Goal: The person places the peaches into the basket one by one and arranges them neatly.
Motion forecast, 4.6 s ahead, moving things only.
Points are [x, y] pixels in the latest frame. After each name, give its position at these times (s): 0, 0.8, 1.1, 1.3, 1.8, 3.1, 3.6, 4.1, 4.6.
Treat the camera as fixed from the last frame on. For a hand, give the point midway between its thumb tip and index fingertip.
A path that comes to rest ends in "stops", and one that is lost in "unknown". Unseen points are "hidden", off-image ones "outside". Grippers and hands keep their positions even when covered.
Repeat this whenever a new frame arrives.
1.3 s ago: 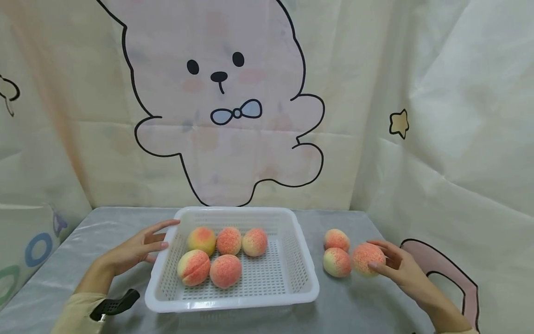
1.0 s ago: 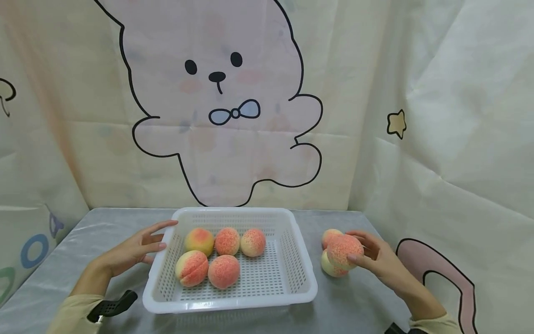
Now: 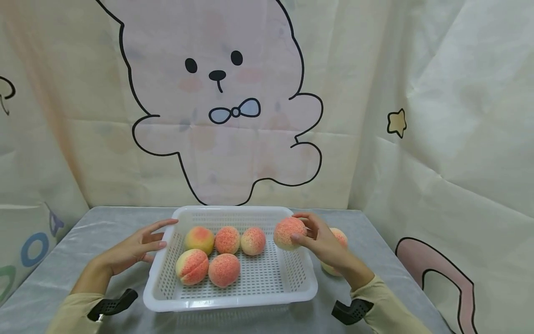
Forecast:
pink speckled peach: [290, 234] [274, 240] [265, 245] [261, 251] [256, 259] [257, 265] stops
right hand: [294, 228] [274, 236] [268, 243] [266, 249] [258, 258] [261, 248] [279, 235] [303, 228] [330, 227]

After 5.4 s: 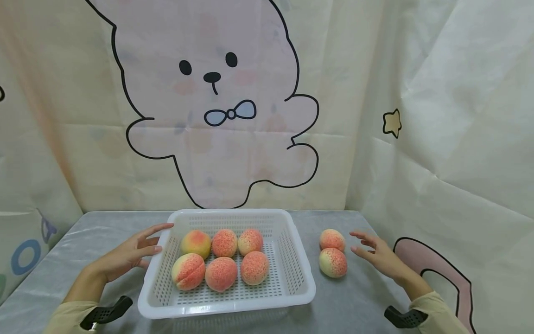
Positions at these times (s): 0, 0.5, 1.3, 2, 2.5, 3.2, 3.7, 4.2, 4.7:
pink and green speckled peach: [333, 263] [333, 263] [331, 262] [329, 260] [328, 257] [324, 241] [309, 237] [297, 245] [288, 254]
right hand: [355, 241] [354, 253] [344, 257] [340, 260] [339, 256] [335, 238] [319, 235] [306, 243] [296, 252]

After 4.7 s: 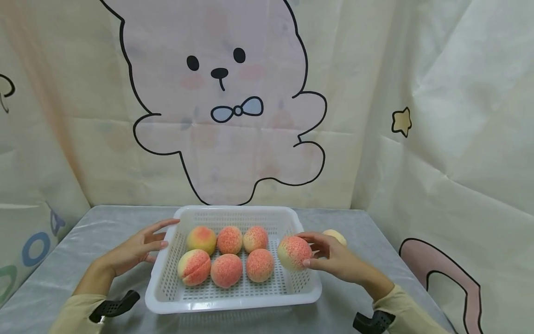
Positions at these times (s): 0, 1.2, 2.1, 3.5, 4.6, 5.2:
pink and green speckled peach: [295, 253] [281, 277] [282, 284] stops
right hand: [302, 251] [286, 278] [286, 279] [340, 228] [338, 238] [339, 235]

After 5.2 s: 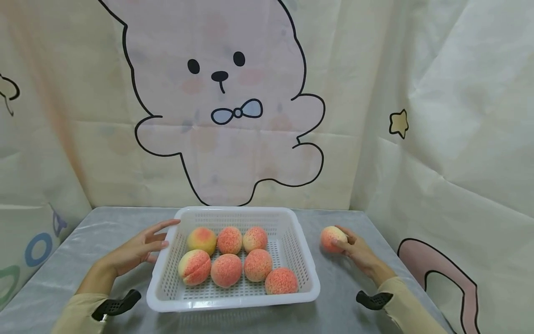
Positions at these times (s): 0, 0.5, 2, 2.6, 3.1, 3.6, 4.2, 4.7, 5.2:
pale yellow and pink peach: [334, 240] [331, 233] [310, 232] [292, 244] [278, 254] [261, 264] [246, 279] stops
right hand: [338, 235] [335, 228] [313, 228] [294, 240] [278, 249] [260, 259] [244, 276] [244, 279] [244, 283]

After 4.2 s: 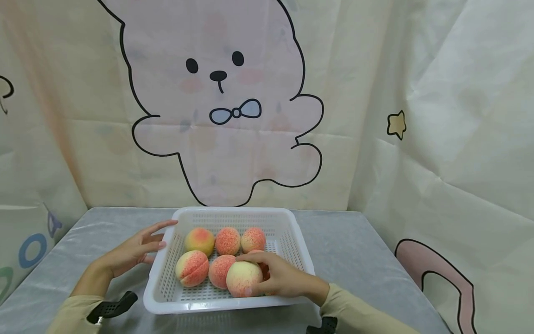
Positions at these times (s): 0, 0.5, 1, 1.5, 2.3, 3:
right hand: [242, 277] [242, 280] [243, 284] [239, 283] [242, 288] [245, 273]

